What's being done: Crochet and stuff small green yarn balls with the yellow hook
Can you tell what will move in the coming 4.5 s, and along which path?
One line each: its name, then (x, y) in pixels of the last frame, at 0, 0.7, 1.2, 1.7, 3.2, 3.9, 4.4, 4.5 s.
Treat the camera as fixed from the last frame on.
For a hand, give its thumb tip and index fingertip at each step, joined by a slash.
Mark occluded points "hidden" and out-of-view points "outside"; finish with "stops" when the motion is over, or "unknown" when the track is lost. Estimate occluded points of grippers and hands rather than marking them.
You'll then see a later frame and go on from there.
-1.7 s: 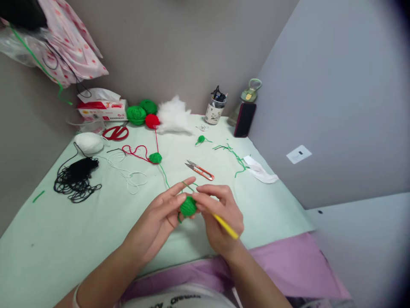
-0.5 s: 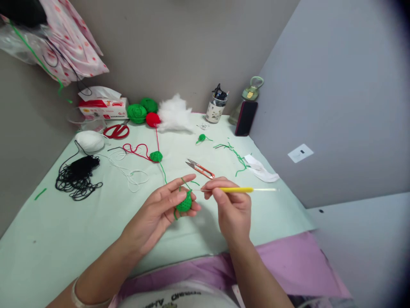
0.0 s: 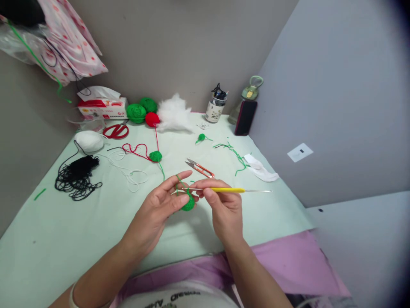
yellow crochet hook: (227, 190) (227, 190) (231, 196) (211, 231) (224, 192) (208, 228) (224, 201) (202, 227)
crocheted green ball: (188, 203) (187, 203) (188, 206) (190, 212) (189, 209) (188, 215) (180, 214) (179, 212)
right hand: (204, 188)/(195, 188) (206, 189)/(198, 189) (205, 190)/(198, 190) (197, 201)/(186, 194) (201, 188)/(192, 188) (196, 200)/(187, 194) (196, 196)/(186, 192) (194, 200)/(182, 196)

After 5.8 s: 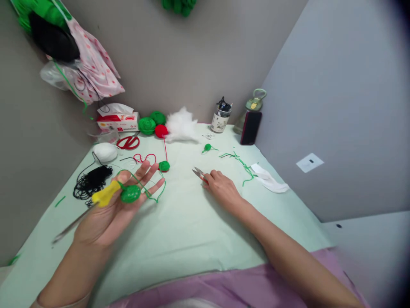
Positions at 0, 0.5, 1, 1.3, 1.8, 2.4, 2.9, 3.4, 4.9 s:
yellow crochet hook: (106, 193) (125, 192) (140, 184) (201, 188) (234, 163) (200, 176) (208, 168) (213, 165) (218, 165)
crocheted green ball: (131, 194) (138, 196) (147, 191) (175, 198) (178, 202) (171, 193) (176, 189) (183, 184) (210, 152)
orange thread snips: (201, 175) (185, 179) (178, 194) (182, 196) (189, 199) stops
left hand: (124, 174)/(123, 183) (133, 175)/(135, 184) (145, 172)/(146, 179) (186, 177)/(183, 183) (192, 185)/(190, 186) (185, 186)/(185, 189) (180, 176)/(186, 181) (183, 182)/(186, 177) (177, 177)/(182, 179)
right hand: (204, 183)/(205, 180) (190, 177)/(188, 183) (179, 196)/(178, 196) (186, 194)/(184, 165) (217, 156)/(208, 153) (189, 180)/(188, 188) (196, 171)/(193, 178) (201, 166)/(198, 172) (213, 166)/(214, 173)

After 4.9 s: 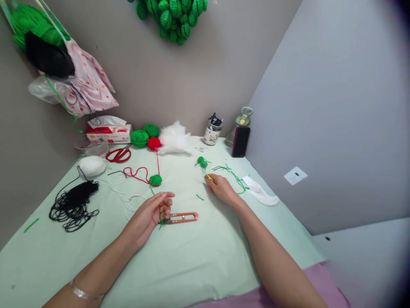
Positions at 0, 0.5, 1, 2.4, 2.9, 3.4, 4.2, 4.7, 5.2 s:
yellow crochet hook: (211, 179) (217, 166) (230, 178) (171, 195) (190, 182) (193, 176) (191, 185) (193, 178) (192, 184)
small green yarn ball: (156, 181) (156, 181) (156, 181) (156, 181) (156, 181) (157, 178) (177, 191) (180, 187) (176, 188)
loose green yarn coil: hidden hidden hidden hidden hidden hidden hidden (156, 172) (158, 162)
left hand: (169, 193)/(174, 195) (170, 194)/(174, 196) (166, 193)/(169, 194) (148, 181)/(154, 181) (168, 192)/(174, 208) (157, 181)/(160, 173) (169, 187)/(169, 187) (156, 172)/(154, 172) (172, 189)/(176, 184)
right hand: (206, 180)/(207, 186) (216, 167)/(216, 163) (226, 181)/(225, 177) (153, 201)/(155, 203) (177, 180)/(178, 195) (181, 175)/(186, 189) (175, 188)/(178, 187) (182, 180)/(182, 187) (177, 184)/(176, 186)

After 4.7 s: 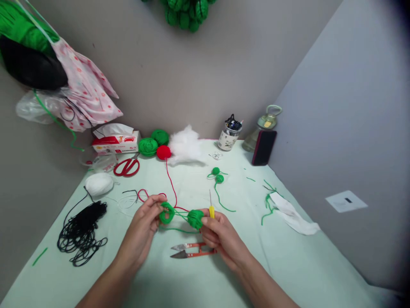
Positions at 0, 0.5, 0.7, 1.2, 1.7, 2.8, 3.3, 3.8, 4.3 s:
yellow crochet hook: (212, 213) (211, 217) (212, 216) (206, 219) (212, 218) (220, 211) (217, 213) (219, 214) (216, 222)
small green yarn ball: (196, 219) (190, 221) (192, 223) (186, 225) (189, 229) (183, 226) stops
loose green yarn coil: (167, 213) (162, 203) stops
small green yarn clump: hidden hidden hidden hidden hidden (187, 195) (192, 198) (128, 155) (128, 155)
left hand: (166, 203)/(164, 200) (187, 225)/(191, 219) (186, 233)/(190, 221) (181, 232)/(178, 230) (187, 230)/(184, 228) (146, 182)/(144, 191) (193, 197)/(196, 196) (176, 190)/(178, 186) (197, 211)/(196, 220)
right hand: (199, 218)/(198, 221) (192, 220)/(191, 216) (194, 218)/(193, 220) (191, 223)/(195, 229) (192, 220)/(199, 223) (204, 209)/(199, 214) (202, 212)/(198, 217) (204, 213)/(199, 201) (199, 217)/(200, 223)

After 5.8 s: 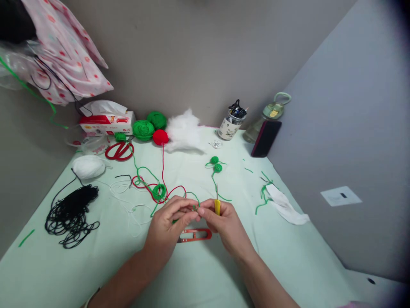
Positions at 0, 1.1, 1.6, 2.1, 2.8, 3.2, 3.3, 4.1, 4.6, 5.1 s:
yellow crochet hook: (217, 206) (219, 209) (220, 206) (237, 208) (214, 252) (235, 207) (232, 202) (238, 217) (247, 223) (249, 243)
green crochet starting chain: (195, 208) (197, 209) (199, 212) (190, 205) (193, 209) (196, 215) (196, 215) (205, 225) (210, 229) (203, 226)
left hand: (193, 209)/(198, 206) (197, 213)/(196, 212) (201, 215)/(198, 221) (190, 205)/(186, 212) (194, 210)/(190, 218) (196, 212)/(193, 219) (197, 213)/(196, 218) (186, 207)/(184, 225) (166, 191)/(190, 240) (206, 220)/(209, 207)
right hand: (195, 208)/(196, 217) (196, 208)/(199, 213) (198, 204)/(201, 210) (235, 196)/(213, 210) (200, 229)/(189, 217) (214, 206)/(207, 217) (215, 202)/(208, 213) (218, 214)/(209, 218) (227, 219)/(216, 225) (218, 229)/(208, 229)

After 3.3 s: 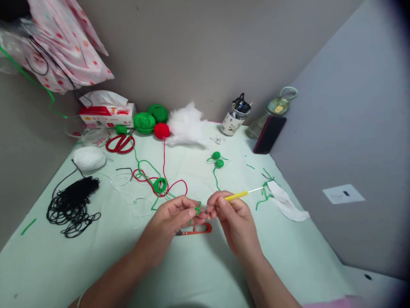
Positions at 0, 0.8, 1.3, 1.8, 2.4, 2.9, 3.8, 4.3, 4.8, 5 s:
yellow crochet hook: (235, 197) (242, 211) (251, 217) (253, 237) (255, 230) (262, 213) (254, 211) (251, 212) (254, 209) (247, 217)
green crochet starting chain: (198, 209) (207, 218) (213, 222) (206, 219) (204, 212) (201, 209) (204, 214) stops
left hand: (200, 206)/(198, 212) (189, 200)/(186, 218) (169, 182)/(193, 233) (209, 214)/(212, 201) (206, 212)/(210, 193) (206, 210)/(210, 194) (204, 207)/(204, 192) (207, 209)/(208, 194) (204, 209)/(206, 199) (210, 214)/(211, 200)
right hand: (218, 196)/(210, 207) (221, 208)/(212, 212) (231, 213)/(220, 218) (221, 223)/(211, 222) (225, 215)/(215, 212) (235, 207)/(225, 208) (231, 209)/(218, 211) (229, 210)/(217, 211) (233, 208)/(221, 212) (224, 210)/(213, 210)

